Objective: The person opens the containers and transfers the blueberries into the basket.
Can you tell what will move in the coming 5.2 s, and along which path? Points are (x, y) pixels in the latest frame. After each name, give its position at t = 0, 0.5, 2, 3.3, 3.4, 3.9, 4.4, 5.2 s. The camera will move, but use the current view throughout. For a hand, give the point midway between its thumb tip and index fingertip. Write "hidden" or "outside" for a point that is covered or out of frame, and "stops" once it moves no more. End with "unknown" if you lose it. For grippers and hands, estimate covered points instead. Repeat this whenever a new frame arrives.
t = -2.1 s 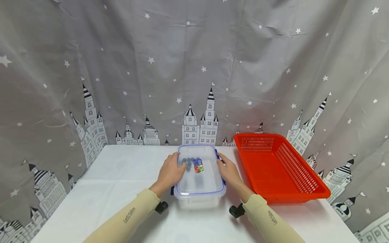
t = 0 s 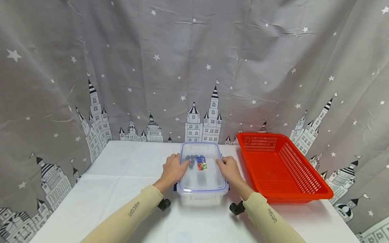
clear plastic lid with blue rim and sticker: (202, 167) (202, 165) (192, 149) (143, 156) (142, 157) (140, 166) (138, 170) (139, 175)
left hand: (178, 157) (179, 154) (166, 138) (116, 146) (115, 148) (114, 160) (114, 166) (119, 172)
right hand: (212, 158) (213, 156) (203, 140) (157, 149) (155, 153) (154, 164) (148, 170) (146, 171)

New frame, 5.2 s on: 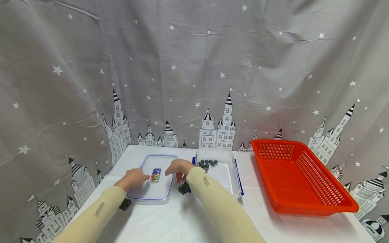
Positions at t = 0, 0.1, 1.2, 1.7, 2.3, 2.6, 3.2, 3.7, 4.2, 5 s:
left hand: (137, 173) (137, 174) (164, 167) (181, 163) (189, 163) (190, 166) (190, 166) (190, 168) stops
right hand: (162, 174) (162, 173) (172, 163) (183, 159) (194, 161) (199, 161) (201, 157) (201, 152) (199, 153) (199, 164)

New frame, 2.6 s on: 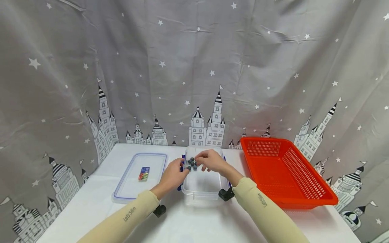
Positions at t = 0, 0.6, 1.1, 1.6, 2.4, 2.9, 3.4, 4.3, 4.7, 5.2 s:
left hand: (180, 164) (179, 165) (179, 166) (180, 168) (178, 168) (179, 169) (179, 169) (179, 172) stops
right hand: (188, 159) (191, 155) (191, 150) (189, 152) (188, 162) (189, 166) (189, 169) stops

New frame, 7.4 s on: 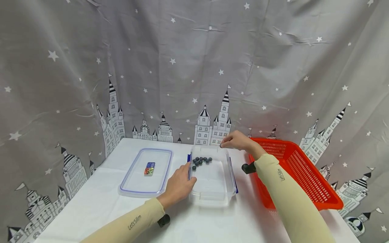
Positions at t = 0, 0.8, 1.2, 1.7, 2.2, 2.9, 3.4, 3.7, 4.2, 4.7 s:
right hand: (213, 146) (241, 142) (251, 146) (259, 157) (264, 161) (258, 156) (247, 147) (241, 145) (229, 142) (216, 145)

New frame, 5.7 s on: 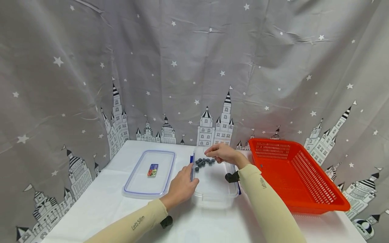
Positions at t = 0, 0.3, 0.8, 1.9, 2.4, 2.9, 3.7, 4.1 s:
right hand: (198, 155) (195, 158) (193, 161) (191, 168) stops

